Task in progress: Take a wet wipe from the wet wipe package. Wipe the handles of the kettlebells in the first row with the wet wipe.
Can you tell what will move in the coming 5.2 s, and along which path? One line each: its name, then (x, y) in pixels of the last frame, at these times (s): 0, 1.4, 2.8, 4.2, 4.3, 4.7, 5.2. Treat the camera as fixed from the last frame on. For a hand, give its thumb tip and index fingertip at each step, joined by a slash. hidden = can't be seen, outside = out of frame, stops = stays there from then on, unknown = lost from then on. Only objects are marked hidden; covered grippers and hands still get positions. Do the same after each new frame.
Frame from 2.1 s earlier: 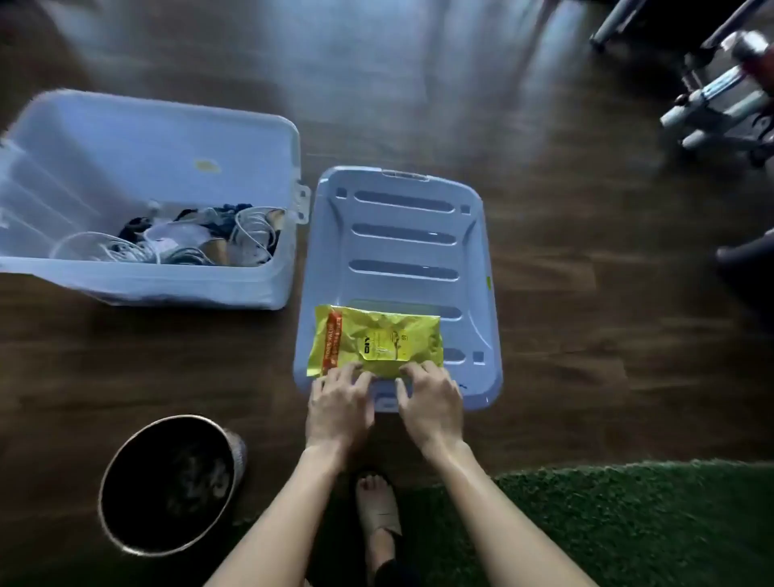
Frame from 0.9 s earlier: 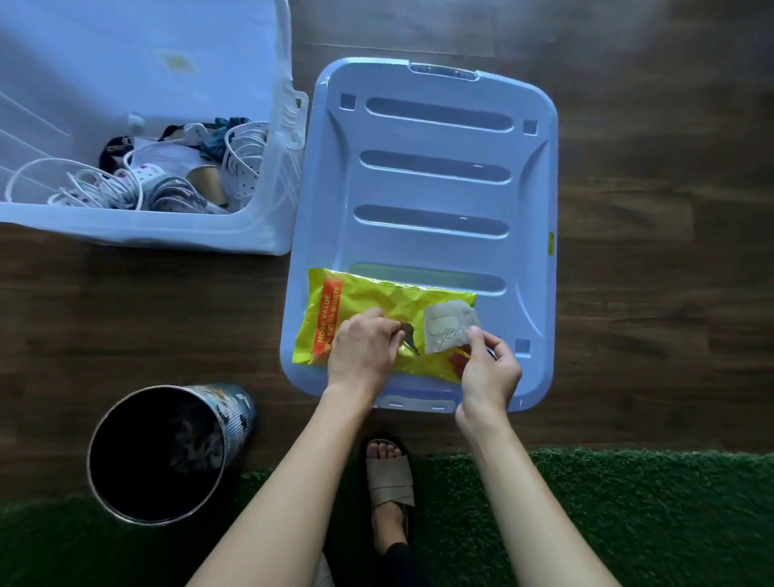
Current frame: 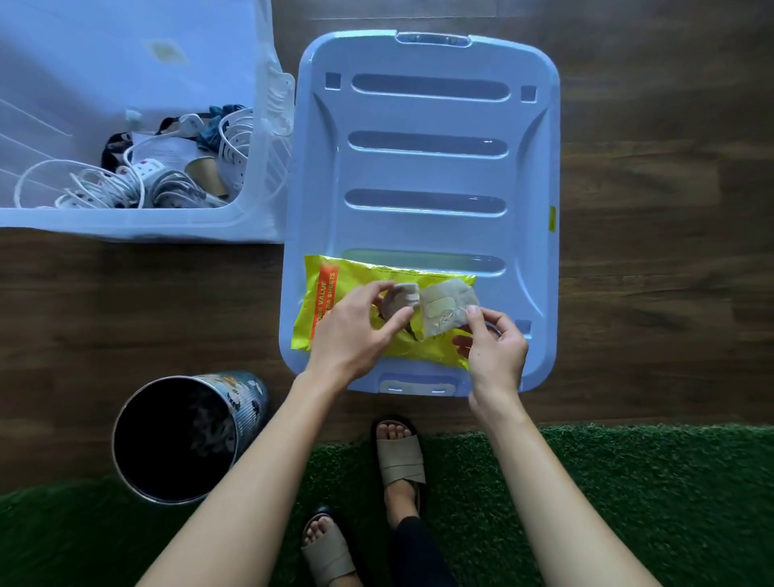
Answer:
yellow wet wipe package: (386, 311) outside hidden hidden hidden hidden hidden
white wet wipe: (400, 299) outside outside outside outside outside outside
left hand: (407, 307)/(397, 288) outside outside outside stops
right hand: (475, 308)/(468, 314) outside outside outside outside outside outside

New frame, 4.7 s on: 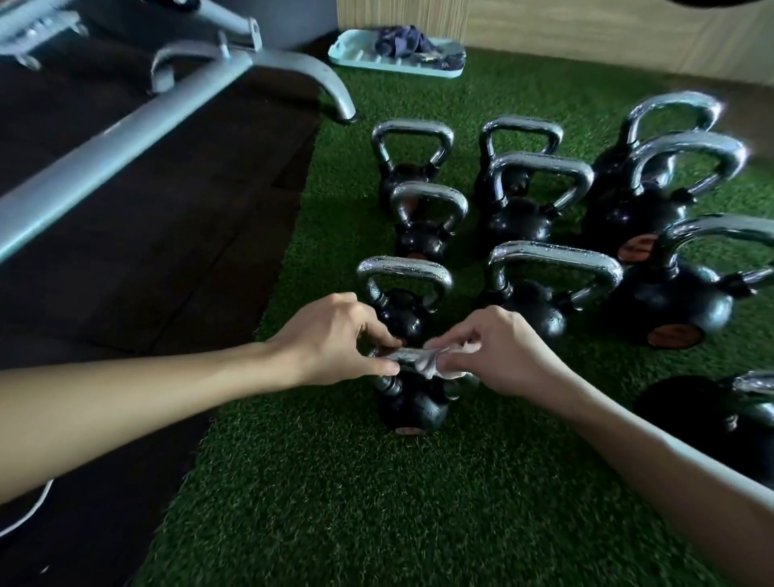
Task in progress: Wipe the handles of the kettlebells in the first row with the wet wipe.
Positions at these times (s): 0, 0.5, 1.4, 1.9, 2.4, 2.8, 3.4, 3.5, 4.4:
white wet wipe: (433, 361) (423, 348) (456, 362) (414, 357) (438, 367) (425, 374) (476, 354) (474, 346) (400, 336)
small black kettlebell with chrome handle: (414, 391) (413, 392) (416, 391) (404, 390) (404, 390) (395, 387) (423, 394) (431, 393) (424, 391)
left hand: (404, 368)/(403, 341) (402, 368)/(400, 339) (430, 376)/(431, 341) (384, 376)/(388, 341) (371, 367)/(380, 336) (346, 374)/(353, 342) (411, 376)/(416, 345) (435, 366)/(439, 338) (399, 342)/(402, 322)
right hand: (434, 359)/(428, 346) (434, 359)/(434, 351) (461, 361)/(452, 339) (425, 360)/(418, 341) (446, 373)/(447, 352) (431, 380)/(431, 358) (480, 366)/(488, 341) (476, 356)/(484, 336) (434, 372)/(431, 334)

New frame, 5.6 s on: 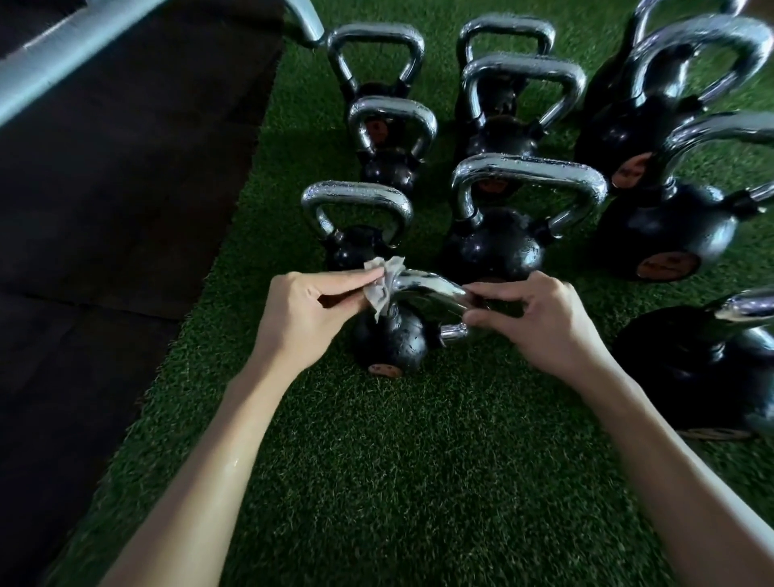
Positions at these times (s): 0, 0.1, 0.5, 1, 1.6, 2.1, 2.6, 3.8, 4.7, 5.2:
white wet wipe: (382, 284) (379, 285) (375, 282) (374, 273) (388, 285) (415, 335) (341, 323) (353, 339) (300, 308) (331, 373)
small black kettlebell with chrome handle: (402, 327) (400, 326) (398, 322) (392, 319) (389, 318) (374, 312) (371, 312) (345, 325) (329, 338) (328, 332)
left hand: (369, 302)/(371, 268) (365, 302)/(365, 269) (376, 288)/(362, 268) (376, 286)/(359, 262) (388, 303)/(375, 280) (418, 357)/(404, 334) (339, 338)/(325, 319) (328, 324)/(289, 264) (290, 348)/(263, 283) (293, 349)/(268, 279)
right hand: (465, 313)/(468, 280) (466, 315)/(469, 284) (447, 331)/(456, 298) (429, 314)/(425, 299) (413, 302)/(413, 301) (405, 297)/(401, 295) (367, 285)/(372, 261) (361, 345)/(351, 319) (304, 307)/(300, 290) (325, 367)/(318, 350)

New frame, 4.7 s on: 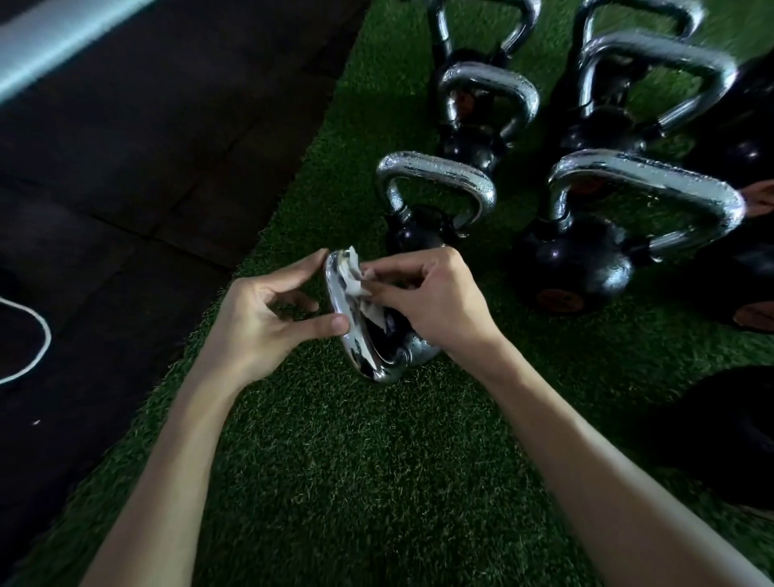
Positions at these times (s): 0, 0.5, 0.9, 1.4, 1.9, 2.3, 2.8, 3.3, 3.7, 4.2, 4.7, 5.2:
white wet wipe: (360, 286) (384, 364) (396, 360) (403, 356) (395, 339) (380, 287) (379, 284) (488, 269) (545, 284) (547, 285) (544, 285) (530, 287)
small black kettlebell with chrome handle: (386, 324) (386, 316) (392, 314) (393, 314) (390, 315) (385, 320) (381, 317) (419, 311) (431, 306) (438, 336) (434, 336) (404, 342)
left hand: (345, 327)/(327, 252) (349, 329)/(334, 249) (353, 323)/(339, 245) (372, 328)/(357, 241) (375, 327)/(357, 242) (366, 328)/(352, 246) (366, 317)/(349, 241) (412, 308)/(389, 227) (461, 295)/(439, 247) (438, 321)/(499, 295) (409, 311)/(423, 297) (391, 332)/(415, 298)
right hand: (365, 286)/(364, 267) (380, 355)/(376, 337) (407, 371)/(393, 344) (405, 358)/(389, 341) (395, 352)/(395, 349) (378, 286)/(378, 296) (385, 277)/(380, 272) (479, 271)/(493, 262) (531, 288)/(550, 281) (535, 283)/(552, 275) (530, 289)/(549, 283) (517, 291)/(535, 288)

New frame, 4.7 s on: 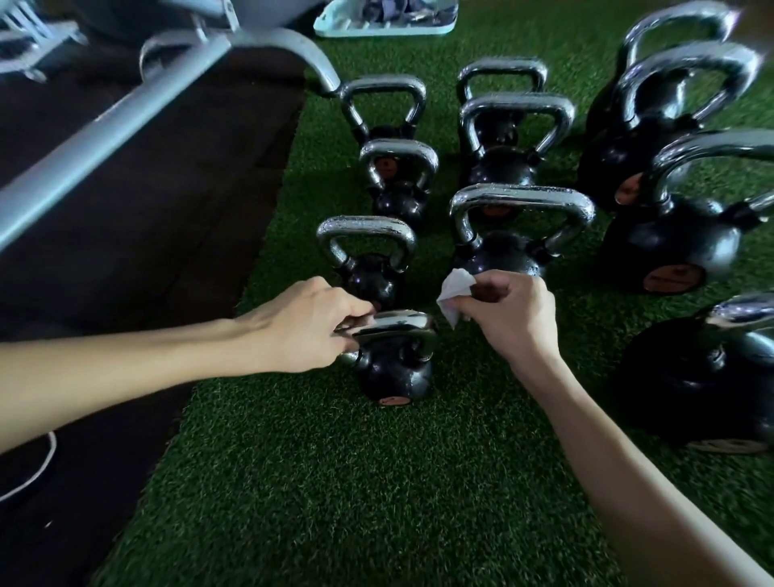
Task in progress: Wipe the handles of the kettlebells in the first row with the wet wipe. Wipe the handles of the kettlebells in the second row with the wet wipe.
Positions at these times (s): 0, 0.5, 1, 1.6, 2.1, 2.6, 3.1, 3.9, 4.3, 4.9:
white wet wipe: (455, 294) (446, 298) (415, 199) (356, 196) (345, 211) (368, 212) (366, 220) (390, 193) (352, 184) (350, 214)
small black kettlebell with chrome handle: (393, 359) (367, 370) stops
small black kettlebell with chrome handle: (366, 263) (366, 263) (366, 263) (364, 254) (355, 253) (355, 251) (341, 250) (347, 243) (338, 234) (344, 238)
left hand: (356, 339)/(366, 326) (341, 358)/(357, 327) (329, 212)/(346, 195) (344, 231)/(346, 217) (339, 232)/(344, 218) (340, 229)/(351, 217) (296, 242)/(310, 221) (331, 230)/(343, 207) (342, 201)/(349, 175) (347, 214)/(354, 205)
right hand: (446, 300)/(457, 291) (437, 304)/(450, 298) (410, 201)/(421, 197) (359, 196)/(344, 189) (348, 208)/(340, 206) (373, 207)/(367, 209) (368, 227)/(370, 208) (383, 203)/(393, 188) (344, 179)/(349, 187) (362, 229)/(363, 204)

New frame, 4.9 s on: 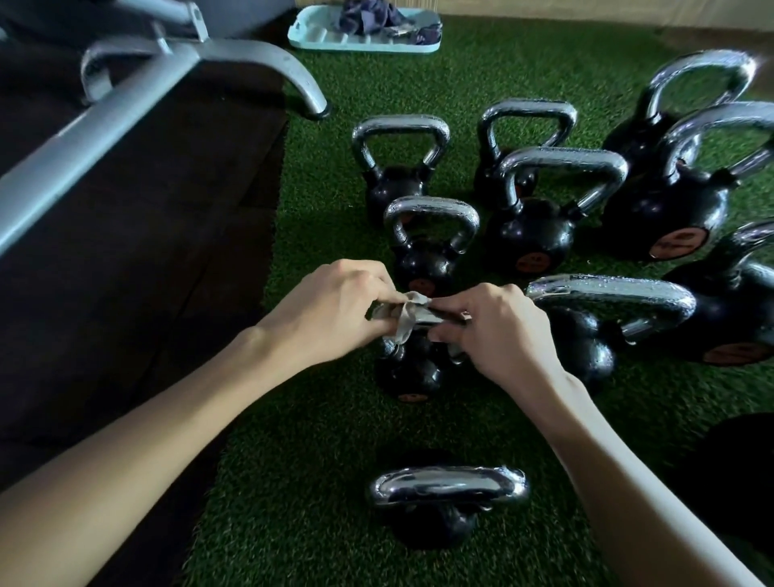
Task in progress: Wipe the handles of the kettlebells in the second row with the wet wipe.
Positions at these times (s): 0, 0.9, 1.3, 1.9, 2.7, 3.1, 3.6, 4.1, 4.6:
white wet wipe: (410, 315) (407, 322) (389, 330) (326, 314) (446, 300) (461, 310) (411, 285) (405, 290) (402, 280)
small black kettlebell with chrome handle: (414, 355) (425, 356) (424, 356) (399, 356) (410, 354) (407, 353) (387, 336) (386, 327) (383, 319)
left hand: (412, 321)/(409, 298) (395, 328)/(406, 299) (381, 342)/(383, 313) (324, 332)/(321, 295) (391, 340)/(407, 295) (387, 321)/(389, 300) (350, 336)/(357, 289) (357, 325)/(362, 281) (353, 321)/(358, 277)
right hand: (423, 330)/(419, 295) (465, 342)/(468, 314) (456, 345)/(459, 315) (403, 333)/(390, 304) (458, 321)/(458, 301) (470, 327)/(473, 323) (414, 292)/(412, 269) (409, 304)/(413, 279) (405, 287)/(407, 266)

